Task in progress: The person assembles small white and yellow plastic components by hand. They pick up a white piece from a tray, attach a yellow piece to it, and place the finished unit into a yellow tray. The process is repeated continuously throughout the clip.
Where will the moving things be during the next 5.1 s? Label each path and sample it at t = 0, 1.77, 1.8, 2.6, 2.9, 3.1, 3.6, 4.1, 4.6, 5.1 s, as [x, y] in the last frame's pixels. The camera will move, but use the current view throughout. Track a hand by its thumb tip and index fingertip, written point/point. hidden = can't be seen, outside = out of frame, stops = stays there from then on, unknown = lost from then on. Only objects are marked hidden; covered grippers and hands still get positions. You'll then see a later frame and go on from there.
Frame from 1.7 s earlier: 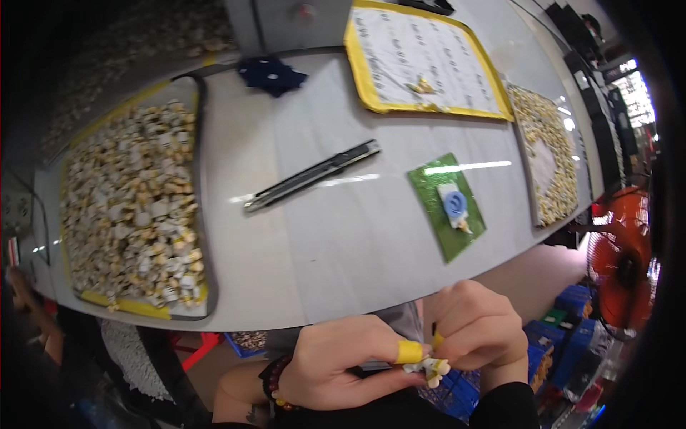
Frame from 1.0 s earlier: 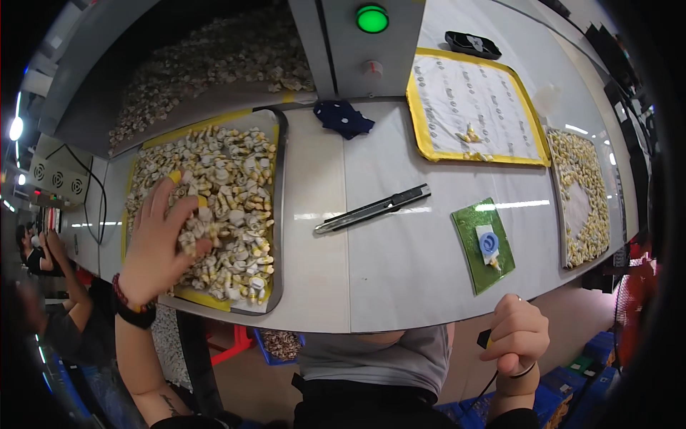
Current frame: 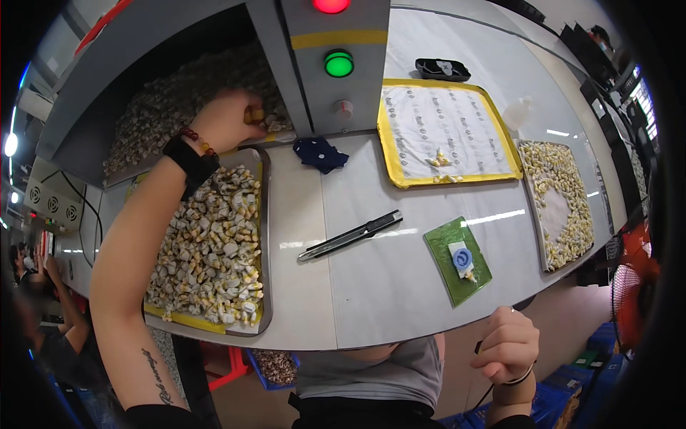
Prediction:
white and yellow figurine body: hidden [355, 371] [355, 372] [400, 372] [407, 378] [410, 378] stops
small white and yellow figurine arm: hidden [466, 253] [464, 253] [437, 353] [412, 363] [417, 363] [418, 363] [420, 361] stops
left hand: [260, 134]/[254, 116] [335, 381]/[371, 366] [335, 383]/[371, 367] [383, 362]/[409, 370] [394, 367]/[414, 379] [398, 367]/[417, 380] [400, 361]/[417, 378] [408, 362]/[424, 379] [411, 361]/[423, 375] [408, 357]/[421, 378]
right hand: [477, 378]/[475, 362] [479, 260]/[478, 256] [478, 258]/[476, 254] [454, 339]/[448, 332] [429, 366]/[427, 353] [435, 364]/[426, 363] [437, 362]/[427, 363] [437, 366]/[428, 362] [434, 367]/[430, 357] [440, 349]/[435, 340]

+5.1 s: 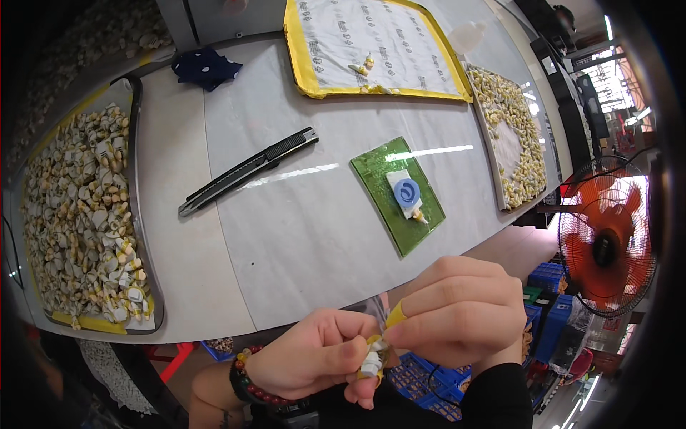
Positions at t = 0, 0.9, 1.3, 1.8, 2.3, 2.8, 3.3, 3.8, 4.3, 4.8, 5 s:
white and yellow figurine body: [371, 361] [324, 363] [333, 364] [324, 370] [319, 378] [327, 373] [354, 381] [363, 390] [360, 377] stops
small white and yellow figurine arm: [382, 345] [337, 372] [345, 375] [340, 382] [336, 390] [351, 382] [380, 387] [385, 398] [377, 388] [346, 384] [353, 384]
small white and yellow figurine arm: hidden hidden [497, 164] [455, 210] [419, 196] [415, 198] [375, 368] [374, 379] [376, 370] [362, 395] [369, 396]
left hand: [357, 338]/[378, 359] [336, 382]/[334, 342] [335, 393]/[339, 341] [326, 392]/[332, 348] [318, 400]/[327, 357] [339, 388]/[336, 348] [371, 391]/[359, 362] [372, 395]/[361, 380] [377, 379]/[365, 354] [355, 393]/[356, 363] [357, 394]/[363, 364]
right hand: [401, 328]/[395, 321] [557, 152]/[559, 139] [501, 171]/[504, 165] [473, 210]/[466, 201] [437, 201]/[436, 193] [433, 207]/[432, 200] [383, 363]/[397, 362] [383, 378]/[392, 371] [382, 370]/[392, 368] [382, 387]/[377, 373] [378, 395]/[374, 380]

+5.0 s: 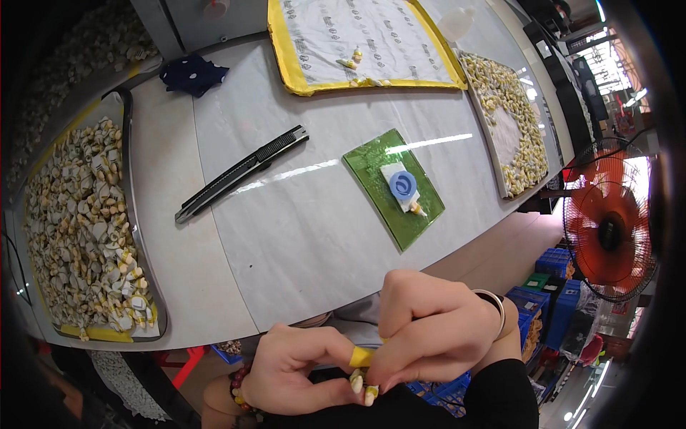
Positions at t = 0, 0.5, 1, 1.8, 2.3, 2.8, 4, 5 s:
small white and yellow figurine arm: [356, 383] [377, 392] [377, 384] hidden hidden hidden hidden hidden
white and yellow figurine body: hidden hidden hidden hidden hidden outside [331, 375] [360, 355]
small white and yellow figurine arm: hidden [380, 80] [380, 80] [380, 80] [380, 80] [372, 85] [414, 187] [362, 354]
left hand: [360, 393]/[365, 362] [375, 400]/[369, 370] [372, 394]/[358, 373] [125, 68]/[111, 63] [93, 75]/[82, 66] outside [316, 391]/[344, 355] [338, 352]/[366, 355]
right hand: [380, 394]/[374, 379] [385, 400]/[380, 386] [377, 395]/[371, 382] [444, 326]/[457, 316] [398, 82]/[402, 72] [376, 91]/[378, 85] [441, 197]/[430, 184] [398, 346]/[382, 340]

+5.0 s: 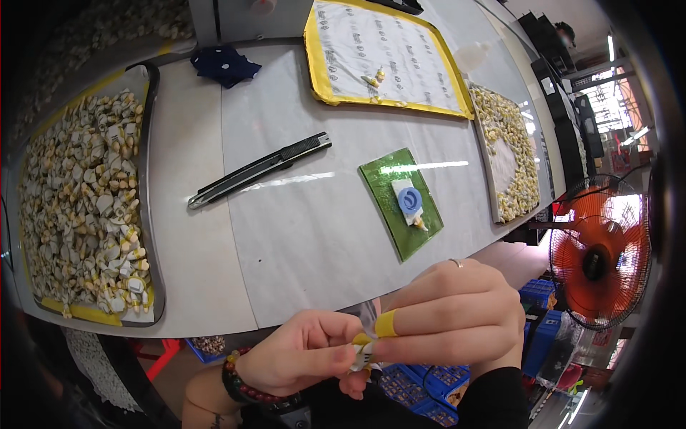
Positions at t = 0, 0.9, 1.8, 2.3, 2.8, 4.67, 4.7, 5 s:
white and yellow figurine body: [361, 355] [366, 355] [327, 353] [326, 352] [322, 351] [359, 365] [358, 364] [345, 355]
small white and yellow figurine arm: [372, 349] [381, 358] [345, 360] [346, 362] [343, 359] [380, 375] [379, 376] [336, 371]
small white and yellow figurine arm: hidden hidden hidden [500, 147] [432, 196] [375, 356] [374, 356] [356, 372]
left hand: [342, 349]/[366, 356] [368, 381]/[363, 339] [338, 375]/[328, 330] [335, 372]/[329, 332] [336, 378]/[317, 330] [369, 374]/[365, 346] [369, 370]/[363, 343] [359, 376]/[345, 340]
right hand: [403, 344]/[391, 337] [406, 357]/[394, 351] [494, 159]/[498, 152] [504, 152]/[507, 146] [456, 205]/[448, 192] [379, 353]/[389, 346] [375, 354]/[390, 350] [387, 355]/[387, 346]

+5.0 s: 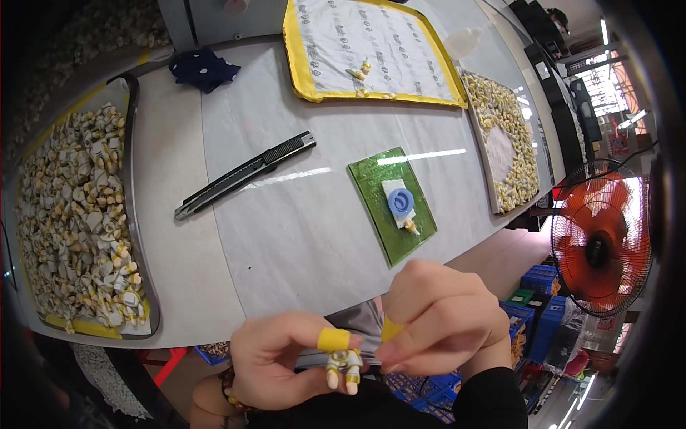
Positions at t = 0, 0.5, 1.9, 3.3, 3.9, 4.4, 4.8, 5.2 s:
white and yellow figurine body: [341, 360] [356, 372] [333, 404] hidden hidden hidden hidden hidden
small white and yellow figurine arm: [332, 376] [357, 379] [344, 411] hidden hidden hidden hidden hidden
small white and yellow figurine arm: [353, 378] [369, 392] [348, 416] hidden hidden hidden hidden hidden
white and yellow figurine body: hidden hidden hidden [253, 428] [250, 344] [264, 360] [270, 328] [331, 335]
small white and yellow figurine arm: [366, 68] [366, 68] [366, 68] [362, 67] [430, 182] [413, 211] [418, 215] [382, 336]
left hand: [356, 381]/[340, 345] [354, 391]/[358, 372] [311, 402]/[294, 383] [243, 420]/[239, 398] [257, 348]/[265, 350] [233, 357]/[290, 346] [232, 329]/[294, 308] [296, 322]/[351, 320]
right hand: [383, 361]/[381, 353] [372, 394]/[370, 375] [392, 401]/[395, 374] [388, 81]/[370, 65] [439, 181]/[434, 171] [433, 212]/[429, 207] [436, 219]/[437, 215] [393, 319]/[394, 318]

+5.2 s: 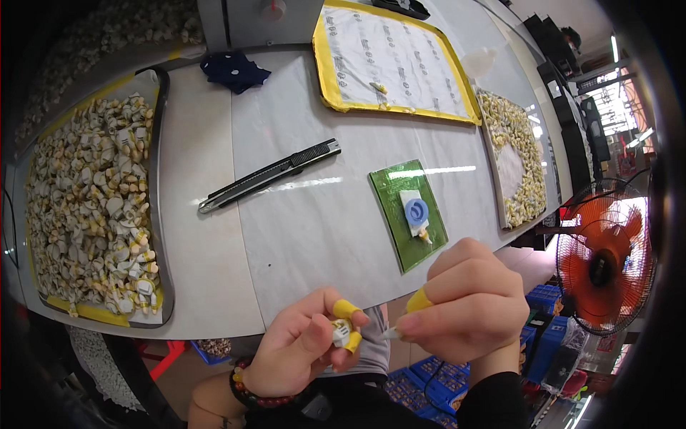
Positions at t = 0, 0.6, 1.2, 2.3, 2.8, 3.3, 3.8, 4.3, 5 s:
white and yellow figurine body: [341, 334] [355, 353] [365, 358] [374, 380] [370, 377] [372, 372] [370, 379] [340, 375] [329, 394]
small white and yellow figurine arm: [391, 334] [359, 347] [381, 363] [394, 382] [388, 379] [395, 374] [386, 368] [336, 388] [339, 411]
left hand: [309, 318]/[359, 321] [338, 324]/[377, 344] [369, 385]/[362, 343] [383, 390]/[380, 358] [380, 389]/[376, 358] [382, 392]/[376, 355] [354, 382]/[374, 382] [341, 402]/[358, 357] outside/[348, 373]
right hand: [401, 320]/[403, 316] [380, 329]/[366, 334] [387, 355]/[387, 349] [411, 378]/[404, 379] [411, 378]/[401, 380] [407, 381]/[405, 375] [390, 377]/[393, 361] [542, 167]/[545, 156] [509, 164]/[511, 159]

